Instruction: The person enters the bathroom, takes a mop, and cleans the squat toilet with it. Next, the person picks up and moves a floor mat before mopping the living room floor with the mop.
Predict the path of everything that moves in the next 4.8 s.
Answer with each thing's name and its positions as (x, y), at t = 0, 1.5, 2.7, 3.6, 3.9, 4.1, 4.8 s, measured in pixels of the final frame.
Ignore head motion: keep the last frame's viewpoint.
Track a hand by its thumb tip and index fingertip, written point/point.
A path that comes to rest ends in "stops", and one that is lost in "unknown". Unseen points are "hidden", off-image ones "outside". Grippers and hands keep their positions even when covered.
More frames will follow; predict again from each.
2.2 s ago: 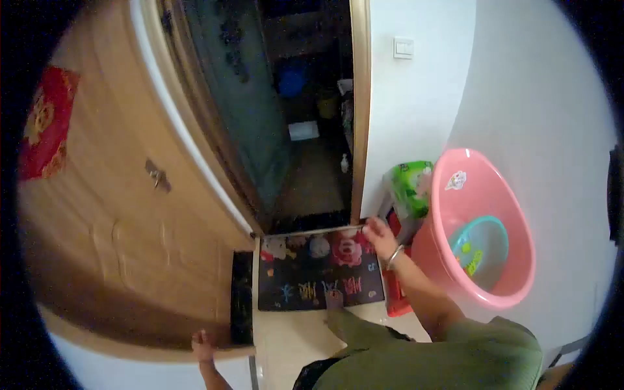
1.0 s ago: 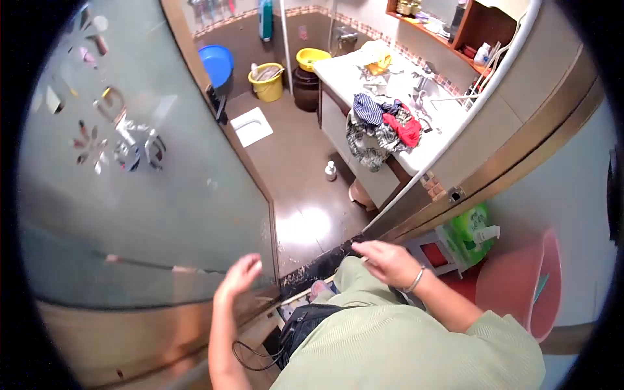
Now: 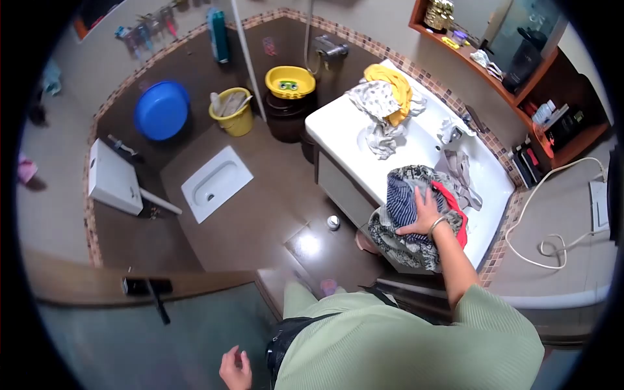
pile of striped, patterned and red clothes: (417, 214) (430, 153) (368, 89) (490, 125) (460, 152) (435, 114) (416, 155)
left hand: (242, 353)/(237, 349) (223, 207)/(224, 211) unknown
right hand: (402, 234)/(419, 185) (433, 163)/(441, 162) (390, 111)/(392, 118) (508, 177)/(524, 174) (453, 196)/(485, 188) (461, 157)/(479, 153) (484, 169)/(487, 177)

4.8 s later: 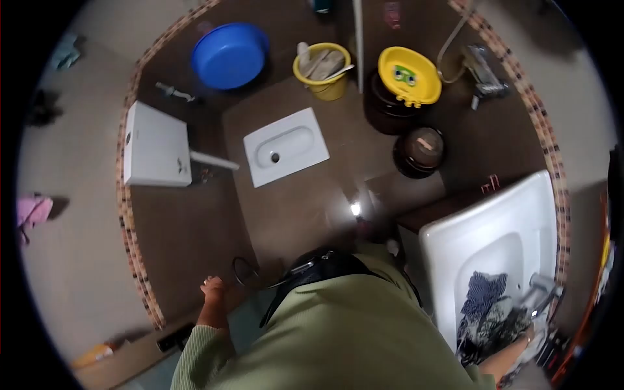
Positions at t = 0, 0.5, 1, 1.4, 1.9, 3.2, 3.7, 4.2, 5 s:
pile of striped, patterned and red clothes: (492, 322) (479, 374) stops
frosted glass bathroom door: (161, 370) (180, 385) outside outside outside outside outside (240, 365) (176, 349)
gray and orange sponge mop: hidden hidden hidden (195, 361) (195, 361) (176, 354) (172, 163) (230, 129) (216, 155)
left hand: (228, 285)/(218, 279) (236, 312)/(219, 304) (216, 297)/(212, 300) (262, 282)/(263, 287) outside outside outside outside (137, 344)/(136, 363)
right hand: (533, 321)/(530, 324) (527, 306)/(524, 310) (457, 141)/(455, 144) (263, 124)/(262, 124) (191, 261)/(192, 264) (165, 383)/(170, 378) (145, 185)/(155, 182) (206, 133)/(212, 132) (195, 163)/(198, 160)

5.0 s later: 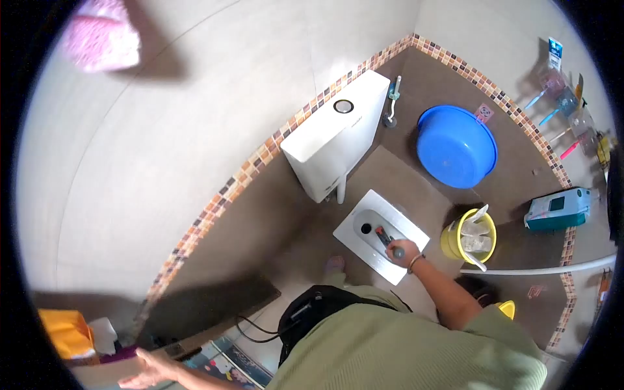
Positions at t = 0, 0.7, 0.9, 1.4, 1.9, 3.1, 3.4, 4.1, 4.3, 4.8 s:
gray and orange sponge mop: (393, 247) (404, 263) (401, 269) (404, 264) (410, 264) (370, 277) (371, 277) (362, 278) (366, 277) (382, 288)
left hand: (134, 351)/(121, 374) (361, 135)/(352, 104) (361, 132)/(359, 105) (371, 130)/(366, 95) (377, 127)/(373, 95) (393, 234)/(397, 228) (392, 253)/(392, 246) (401, 251)/(394, 248) (403, 243)/(395, 242) (425, 265)/(416, 262)
right hand: (389, 252)/(392, 251) (403, 275)/(403, 272) (399, 285)/(400, 281) (406, 273)/(408, 266) (413, 270)/(417, 266) (384, 282)/(377, 280) (383, 289)/(378, 286) (385, 293)/(377, 291) (381, 296)/(374, 294) (379, 322)/(374, 317)

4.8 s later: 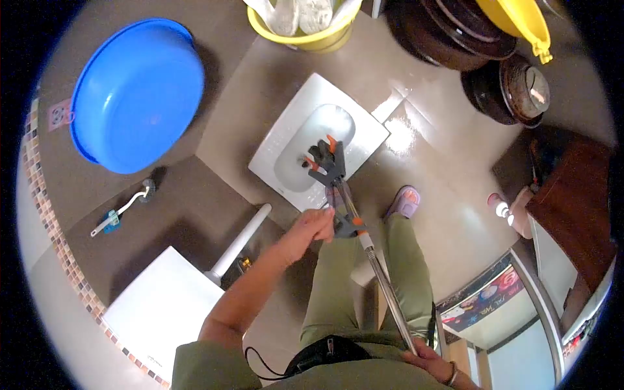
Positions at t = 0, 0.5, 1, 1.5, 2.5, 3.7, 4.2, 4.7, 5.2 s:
gray and orange sponge mop: (373, 261) (370, 298) (373, 297) (352, 249) (371, 355) outside outside (441, 365) (451, 383)
left hand: (329, 211)/(319, 237) (351, 291)/(349, 305) (308, 228)/(307, 238) (297, 263)/(284, 244) (290, 222)/(286, 236) outside (307, 322)/(293, 281) (297, 284)/(292, 256) (347, 299)/(334, 289)
right hand: (406, 355)/(402, 339) (393, 376)/(387, 364) (394, 374)/(390, 360) (365, 268)/(362, 273) outside outside outside outside/(428, 383) (440, 384)/outside

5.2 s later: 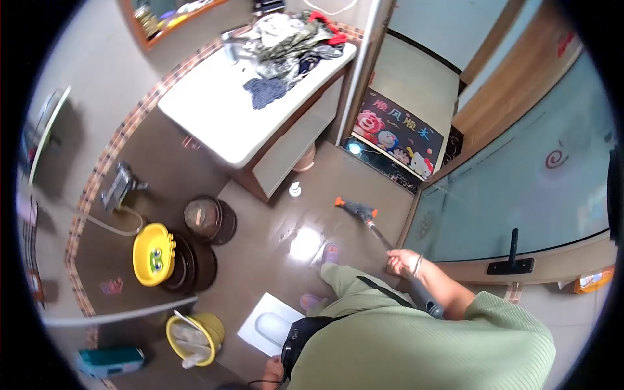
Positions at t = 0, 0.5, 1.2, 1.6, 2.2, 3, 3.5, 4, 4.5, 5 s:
gray and orange sponge mop: (385, 241) (425, 196) (453, 125) (460, 99) (471, 69) (452, 39) (432, 20) (414, 10) (411, 3) (451, 17)
left hand: (281, 356)/(282, 359) (270, 266)/(272, 271) (360, 112)/(355, 113) (404, 63)/(401, 63) (393, 55)/(391, 61) (423, 29)/(420, 32) (400, 33)/(397, 37) (406, 49)/(406, 54) (428, 12)/(425, 17) (457, 8)/(456, 13)
right hand: (388, 253)/(393, 257) (429, 206)/(430, 210) (458, 135)/(461, 138) (463, 104)/(463, 106) (475, 70)/(474, 69) (461, 38)/(453, 41) (436, 19)/(434, 20) (418, 8)/(418, 9) (411, 3)/(412, 3) (450, 23)/(452, 24)

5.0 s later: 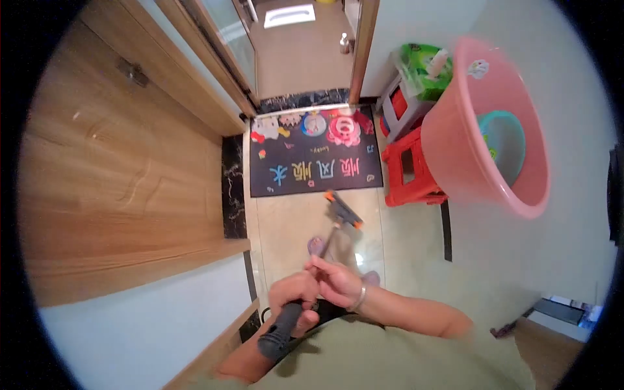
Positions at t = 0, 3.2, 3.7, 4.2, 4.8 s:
gray and orange sponge mop: (322, 258) hidden hidden (254, 187) (275, 215)
black cartoon floor mat: (315, 151) hidden hidden (408, 126) (532, 119)

